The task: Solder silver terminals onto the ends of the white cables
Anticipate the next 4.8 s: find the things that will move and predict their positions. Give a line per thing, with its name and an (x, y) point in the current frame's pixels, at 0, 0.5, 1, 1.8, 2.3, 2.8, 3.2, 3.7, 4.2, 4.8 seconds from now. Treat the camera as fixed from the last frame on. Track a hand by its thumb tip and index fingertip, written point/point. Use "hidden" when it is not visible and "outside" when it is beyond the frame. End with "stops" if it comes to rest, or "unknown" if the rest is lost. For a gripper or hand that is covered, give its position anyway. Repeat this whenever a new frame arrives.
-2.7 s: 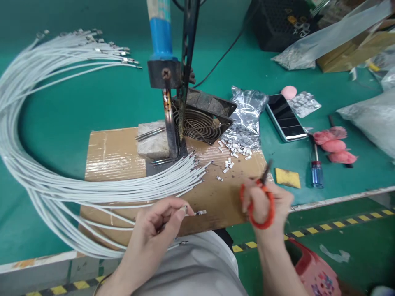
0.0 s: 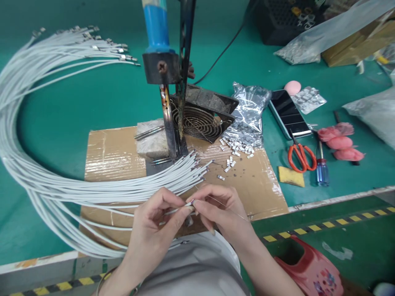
thin solder wire: (226, 206) (228, 211) (225, 210) (228, 207) (230, 214) (238, 208) (226, 218) (233, 209) (245, 190) (250, 205)
left hand: (191, 206)/(182, 215) (187, 204)/(185, 216) (183, 205)/(185, 213) (183, 205)/(185, 212) (183, 206)/(185, 212) (185, 210)/(189, 214) (184, 207)/(191, 214) (193, 201)/(188, 210) (188, 198)/(185, 205) (186, 195)/(185, 199)
right hand: (191, 202)/(189, 208) (186, 208)/(188, 212) (192, 205)/(190, 208) (194, 202)/(193, 208) (192, 207)/(189, 207) (191, 215)/(196, 212) (190, 205)/(189, 212) (198, 196)/(196, 212) (226, 169)/(226, 188) (221, 177)/(222, 182)

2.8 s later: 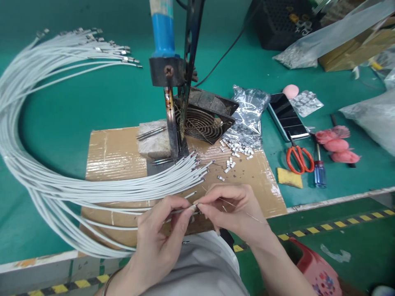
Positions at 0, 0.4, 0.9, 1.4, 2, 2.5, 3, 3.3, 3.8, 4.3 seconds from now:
white cable: (177, 211) (175, 213) (174, 213) (170, 210) (169, 207) (170, 206) (172, 207) (173, 207) (173, 207) (168, 198)
small silver terminal: (221, 178) (221, 178) (221, 178) (221, 178) (220, 178) (206, 191) (197, 194) (196, 197) (196, 197) (189, 184)
thin solder wire: (238, 207) (227, 217) (233, 208) (245, 190) (250, 205) (243, 202) (238, 204) (236, 204) (233, 202) (232, 210)
left hand: (186, 210)/(190, 213) (185, 206)/(192, 213) (194, 201)/(189, 209) (189, 198)/(186, 204) (187, 194)/(186, 198) (188, 198)/(186, 200) (190, 199)/(187, 204) (190, 200)/(188, 205) (191, 199)/(189, 204) (183, 189)/(181, 194)
right hand: (192, 214)/(197, 211) (191, 205)/(191, 211) (199, 195)/(197, 211) (227, 169)/(227, 188) (221, 177)/(222, 182) (201, 194)/(207, 192) (194, 196)/(201, 194) (191, 198)/(197, 197) (192, 196)/(196, 199) (218, 188)/(208, 165)

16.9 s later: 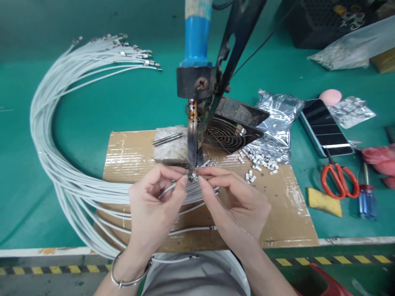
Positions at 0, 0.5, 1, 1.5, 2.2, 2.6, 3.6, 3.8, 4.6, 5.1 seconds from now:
white cable: (168, 189) (168, 189) (168, 189) (167, 190) (167, 190) (167, 190) (166, 195) (171, 209) (176, 221) (179, 221)
small silver terminal: (194, 175) (194, 176) (194, 175) (193, 176) (194, 177) (193, 177) (192, 178) (196, 193) (202, 203) (203, 204)
thin solder wire: (227, 211) (227, 211) (227, 211) (226, 211) (225, 213) (226, 213) (242, 210) (233, 220) (238, 226) (238, 224)
left hand: (185, 180)/(184, 186) (186, 180)/(184, 185) (186, 181)/(184, 186) (185, 181)/(184, 186) (185, 180)/(185, 186) (184, 182)/(183, 186) (184, 185)/(183, 189) (186, 197)/(186, 202) (193, 211)/(192, 218) (195, 214)/(194, 220)
right hand: (201, 183)/(198, 192) (202, 184)/(199, 194) (202, 184)/(199, 193) (200, 183)/(197, 191) (199, 183)/(196, 189) (200, 184)/(197, 191) (216, 177)/(213, 180) (204, 186)/(203, 202) (205, 195)/(208, 214) (204, 195)/(205, 211)

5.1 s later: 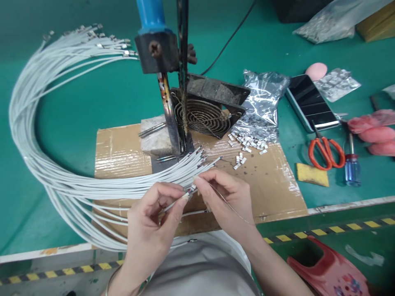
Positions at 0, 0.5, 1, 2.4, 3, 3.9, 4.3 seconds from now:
white cable: hidden hidden hidden (177, 208) (174, 206) (174, 207) (169, 204)
thin solder wire: (226, 202) (226, 202) (229, 202) (243, 207) (234, 208) (237, 208) (221, 224)
left hand: (186, 198)/(185, 203) (185, 198)/(185, 204) (187, 199)/(187, 204) (190, 201)/(192, 210) (194, 200)/(189, 213) (191, 199)/(187, 215) (189, 195)/(183, 198)
right hand: (193, 179)/(195, 195) (192, 179)/(197, 197) (189, 182)/(200, 199) (206, 191)/(200, 196) (191, 202)/(190, 201) (191, 195)/(190, 205) (191, 201)/(181, 204)

